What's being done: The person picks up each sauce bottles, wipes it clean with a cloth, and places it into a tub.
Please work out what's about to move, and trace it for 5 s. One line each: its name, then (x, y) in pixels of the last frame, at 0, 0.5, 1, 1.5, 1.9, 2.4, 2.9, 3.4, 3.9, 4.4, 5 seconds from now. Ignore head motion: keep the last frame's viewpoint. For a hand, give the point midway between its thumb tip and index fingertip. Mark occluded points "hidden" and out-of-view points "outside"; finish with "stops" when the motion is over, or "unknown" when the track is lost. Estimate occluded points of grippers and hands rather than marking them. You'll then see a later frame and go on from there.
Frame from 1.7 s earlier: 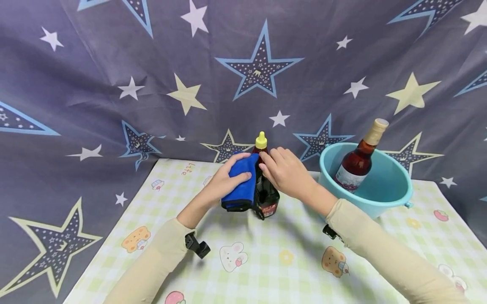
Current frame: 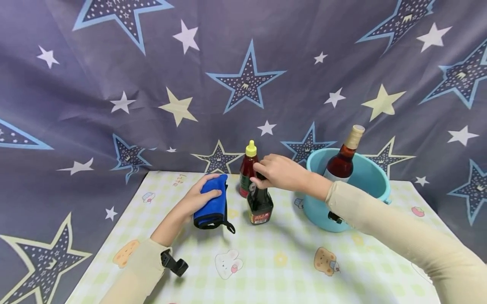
dark soy sauce bottle with black cap: (260, 203) (278, 174) (333, 150) (361, 160) (365, 172) (361, 181) (356, 186) (351, 187) stops
right hand: (253, 177) (276, 141) (336, 104) (365, 119) (368, 137) (364, 156) (354, 168) (351, 170) (340, 167) (284, 131) (238, 146)

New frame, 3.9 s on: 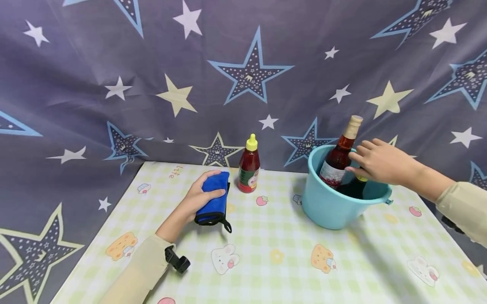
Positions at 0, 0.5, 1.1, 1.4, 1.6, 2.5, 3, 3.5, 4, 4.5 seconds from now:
blue folded cloth: (214, 198) (215, 196) (214, 196) (214, 197) (213, 197) (216, 192) (228, 188) (230, 185) (233, 182) (237, 180)
red sauce bottle with yellow cap: (249, 168) (249, 168) (249, 169) (248, 170) (248, 170) (253, 191) (257, 195) (257, 193) stops
left hand: (216, 179) (218, 178) (216, 177) (216, 178) (216, 178) (219, 173) (229, 168) (231, 166) (236, 162) (239, 161)
right hand: (344, 166) (287, 126) (238, 140) (239, 141) (240, 142) (244, 163) (249, 167) (249, 162) stops

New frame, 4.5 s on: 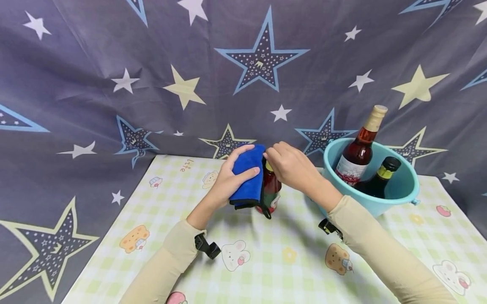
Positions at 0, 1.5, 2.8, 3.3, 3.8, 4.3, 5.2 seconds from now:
blue folded cloth: (247, 177) (255, 180) (253, 183) (247, 192) (248, 191) (249, 191) (253, 193)
left hand: (249, 156) (252, 159) (255, 163) (252, 173) (252, 172) (254, 173) (256, 176)

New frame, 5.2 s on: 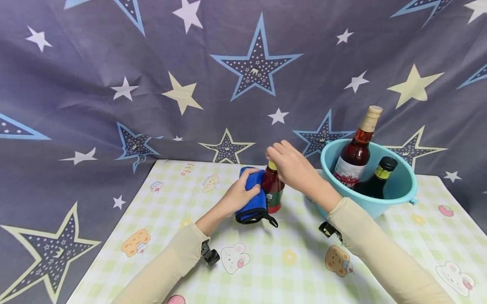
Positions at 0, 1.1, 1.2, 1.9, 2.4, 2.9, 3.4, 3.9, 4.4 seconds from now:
blue folded cloth: (252, 195) (242, 196) (242, 190) (258, 177) (256, 181) (251, 188) (250, 200) (249, 202) (246, 174)
left hand: (255, 178) (249, 181) (247, 174) (254, 159) (258, 166) (255, 177) (254, 188) (254, 190) (248, 160)

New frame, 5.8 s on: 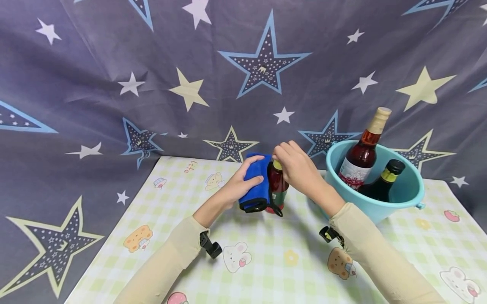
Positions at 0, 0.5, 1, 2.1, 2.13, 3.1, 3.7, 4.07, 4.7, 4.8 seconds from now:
blue folded cloth: (256, 182) (254, 187) (254, 186) (253, 198) (253, 198) (252, 168) (264, 178) (263, 179) (257, 189) (255, 189)
left hand: (257, 166) (256, 170) (255, 170) (256, 183) (256, 183) (245, 150) (258, 160) (258, 162) (255, 172) (256, 174)

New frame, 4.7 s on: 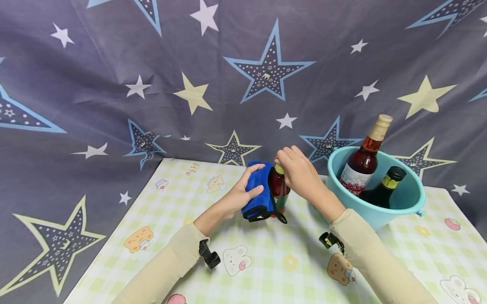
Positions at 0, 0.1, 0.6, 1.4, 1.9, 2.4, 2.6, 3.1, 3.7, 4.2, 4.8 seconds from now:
blue folded cloth: (259, 192) (257, 193) (254, 200) (253, 206) (246, 203) (243, 187) (243, 182) (252, 181) (257, 179) (258, 183) (256, 188)
left hand: (258, 175) (258, 178) (259, 187) (258, 194) (251, 189) (245, 172) (242, 163) (252, 166) (257, 168) (259, 174) (257, 180)

